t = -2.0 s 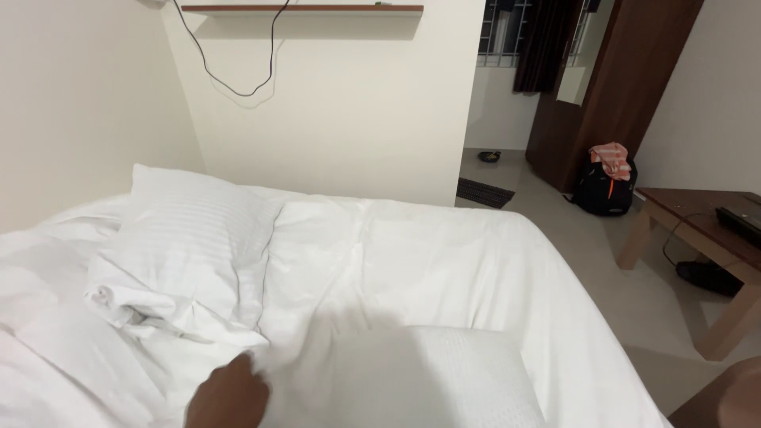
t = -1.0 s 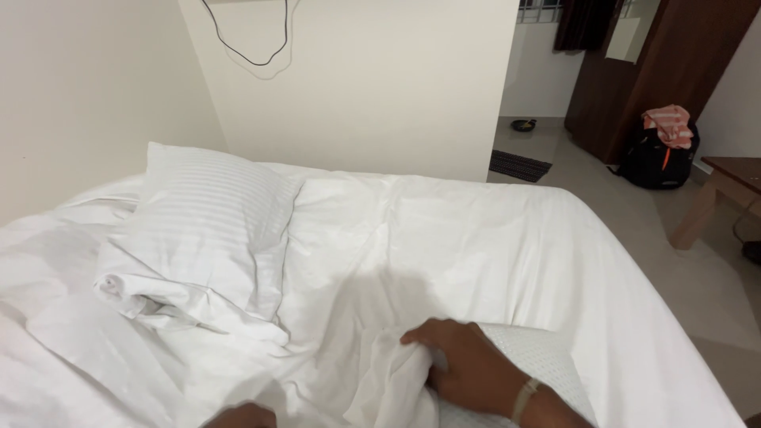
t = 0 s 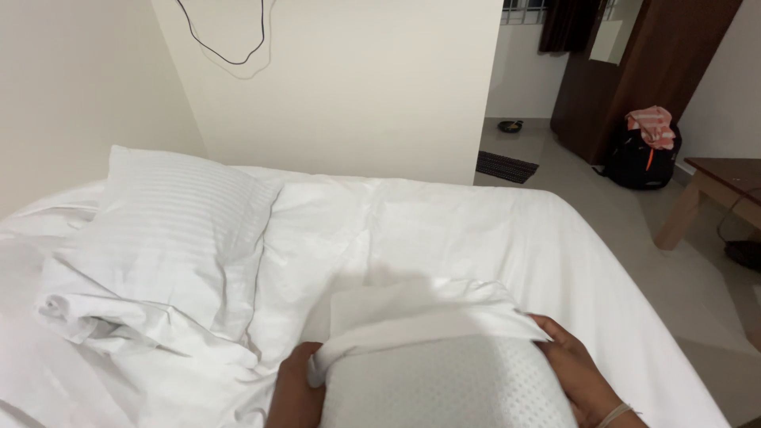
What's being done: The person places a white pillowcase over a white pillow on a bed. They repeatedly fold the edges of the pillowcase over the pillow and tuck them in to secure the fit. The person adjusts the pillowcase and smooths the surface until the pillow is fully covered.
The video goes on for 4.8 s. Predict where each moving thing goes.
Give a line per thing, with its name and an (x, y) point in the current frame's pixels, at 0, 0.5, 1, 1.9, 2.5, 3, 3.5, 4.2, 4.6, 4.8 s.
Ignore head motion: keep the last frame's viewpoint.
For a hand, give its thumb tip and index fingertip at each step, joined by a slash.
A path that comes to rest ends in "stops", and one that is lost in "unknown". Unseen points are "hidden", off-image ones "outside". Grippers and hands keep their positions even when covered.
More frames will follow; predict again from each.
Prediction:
white dotted pillow: (442, 386) (445, 379) (441, 380) (419, 398) (436, 424) (423, 399) (422, 401) outside outside (420, 422)
white striped pillowcase: (426, 314) (422, 309) (427, 319) (401, 337) (416, 373) (412, 332) (410, 341) (406, 352) (408, 359) (409, 352)
left hand: (329, 377)/(323, 339) (339, 355)/(318, 330) (330, 365)/(316, 347) (306, 394)/(303, 355) outside/(315, 405) unknown
right hand: (530, 343)/(519, 327) (537, 340)/(534, 335) (532, 350)/(537, 335) (503, 362)/(489, 329) (536, 400)/(522, 386) (507, 365)/(508, 339) (522, 390)/(517, 373) (482, 367)/(482, 385) (546, 378)/(542, 370) (521, 373)/(525, 351)

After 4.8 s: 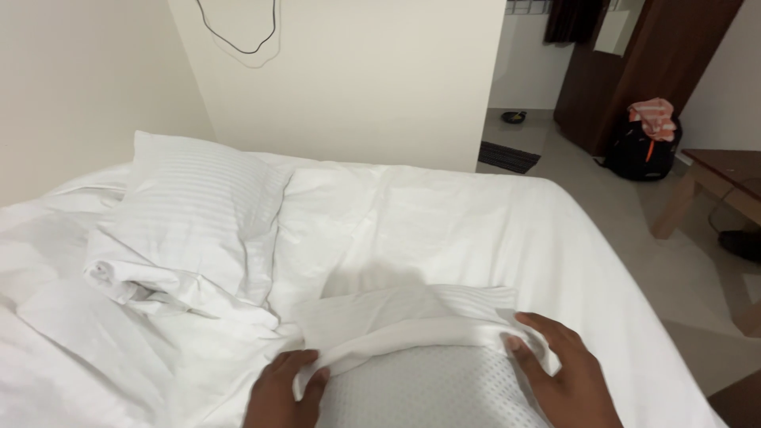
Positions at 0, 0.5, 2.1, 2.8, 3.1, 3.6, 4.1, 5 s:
white dotted pillow: (422, 388) (422, 399) (416, 376) (424, 384) (419, 391) (419, 407) (418, 419) (404, 373)
white striped pillowcase: (414, 321) (411, 330) (404, 300) (405, 308) (405, 310) (403, 319) (408, 328) (396, 282)
left hand: (320, 371)/(315, 352) (331, 349)/(315, 359) (295, 393)/(301, 392) (341, 347)/(330, 329) (337, 354)/(335, 342) (343, 364)/(334, 369) (287, 425)/(303, 377) (319, 359)/(311, 344)
right hand: (515, 339)/(519, 321) (520, 336)/(516, 337) (513, 354)/(505, 354) (482, 331)/(486, 304) (486, 315)/(480, 330) (489, 349)/(487, 333) (524, 402)/(505, 363) (484, 347)/(480, 332)

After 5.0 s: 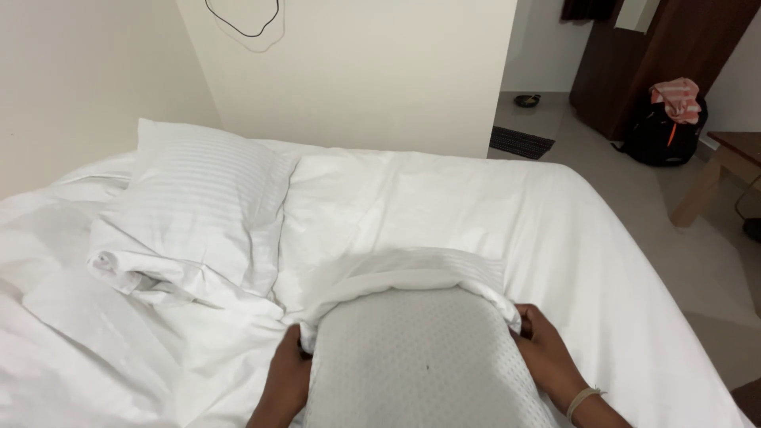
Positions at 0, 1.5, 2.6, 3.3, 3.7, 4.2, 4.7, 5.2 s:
white dotted pillow: (419, 363) (428, 392) (428, 390) (432, 364) (432, 368) (424, 366) (428, 380) (425, 382)
white striped pillowcase: (410, 271) (414, 300) (416, 308) (410, 273) (419, 287) (414, 276) (419, 292) (415, 300)
left hand: (333, 348)/(324, 333) (358, 352)/(363, 339) (328, 371)/(320, 346) (350, 352)/(337, 334) (334, 347)/(325, 341) (354, 310)/(331, 306) (361, 326)/(346, 345) (332, 358)/(322, 365)
right hand: (502, 338)/(497, 323) (501, 336)/(506, 340) (509, 357)/(507, 346) (522, 318)/(502, 320) (496, 351)/(499, 345) (487, 311)/(503, 295) (489, 326)/(491, 329) (513, 344)/(510, 345)

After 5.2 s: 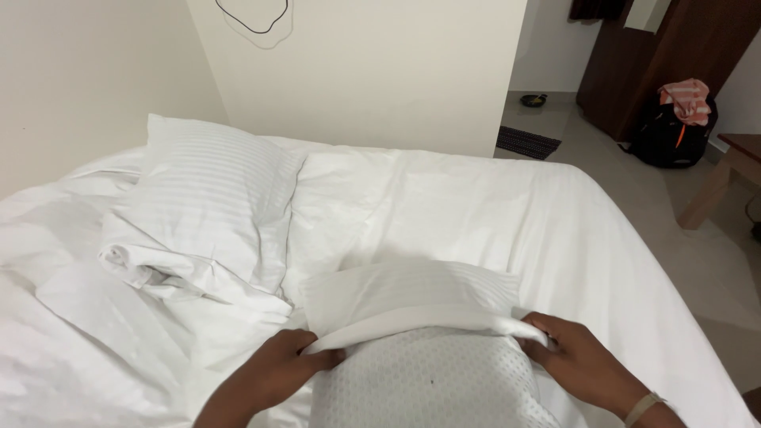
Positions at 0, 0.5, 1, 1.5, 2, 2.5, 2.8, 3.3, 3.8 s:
white dotted pillow: (428, 378) (433, 351) (430, 348) (429, 361) (431, 374) (434, 382) (439, 388) (438, 384) (431, 386)
white striped pillowcase: (419, 297) (415, 259) (415, 258) (409, 271) (414, 280) (412, 284) (413, 286) (416, 286) (415, 294)
left hand: (337, 354)/(326, 361) (349, 346)/(347, 314) (324, 330)/(317, 300) (378, 312)/(356, 314) (376, 332)/(358, 328) (373, 329)/(369, 316) (393, 345)/(375, 343) (371, 341)/(359, 332) (331, 356)/(323, 347)
right hand: (516, 341)/(513, 341) (505, 314)/(500, 294) (519, 319)/(528, 301) (477, 300)/(482, 294) (479, 322)/(481, 327) (500, 307)/(484, 298) (471, 338)/(478, 340) (490, 328)/(491, 333) (507, 342)/(511, 352)

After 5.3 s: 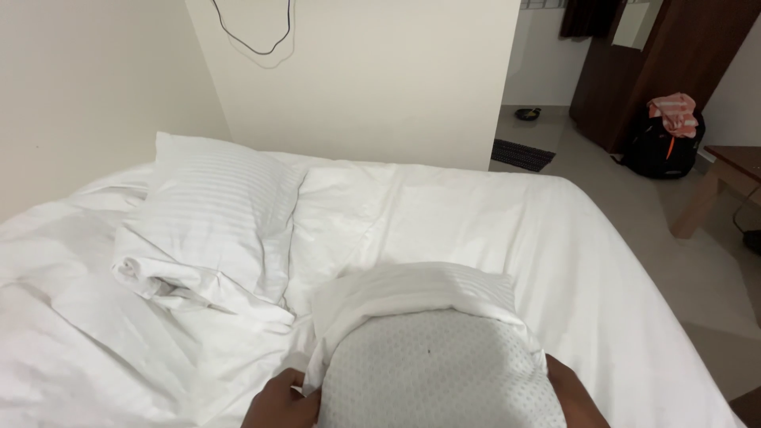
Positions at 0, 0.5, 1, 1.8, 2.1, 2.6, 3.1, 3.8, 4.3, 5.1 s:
white dotted pillow: (438, 371) (432, 381) (441, 401) (449, 367) (432, 396) (439, 375) (430, 376) (433, 401) (433, 399) (435, 361)
white striped pillowcase: (416, 290) (415, 297) (418, 307) (424, 276) (420, 315) (427, 284) (427, 283) (414, 303) (419, 302) (423, 276)
left hand: (319, 380)/(317, 380) (373, 336)/(341, 322) (365, 369)/(362, 341) (354, 379)/(351, 326) (350, 363)/(344, 329) (334, 364)/(324, 339) (390, 341)/(364, 312) (375, 368)/(365, 362) (331, 394)/(337, 359) unknown
right hand: (533, 401)/(535, 392) (483, 330)/(486, 319) (490, 357)/(484, 347) (517, 357)/(527, 362) (512, 365)/(515, 367) (510, 338)/(508, 336) (471, 337)/(472, 313) (486, 357)/(498, 358) (517, 365)/(504, 346) (528, 335)/(514, 324)

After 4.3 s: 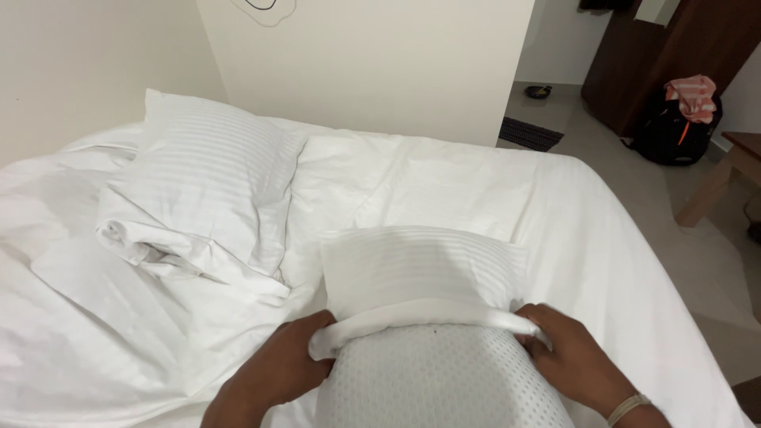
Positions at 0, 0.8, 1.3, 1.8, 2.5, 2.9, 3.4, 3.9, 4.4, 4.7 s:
white dotted pillow: (434, 373) (437, 336) (431, 341) (453, 351) (432, 337) (430, 358) (441, 368) (426, 364) (437, 341) (434, 343)
white striped pillowcase: (423, 276) (427, 251) (425, 263) (435, 278) (422, 250) (430, 258) (429, 278) (420, 270) (418, 241) (419, 249)
right hand: (521, 342)/(509, 323) (533, 313)/(519, 303) (527, 355)/(516, 348) unknown

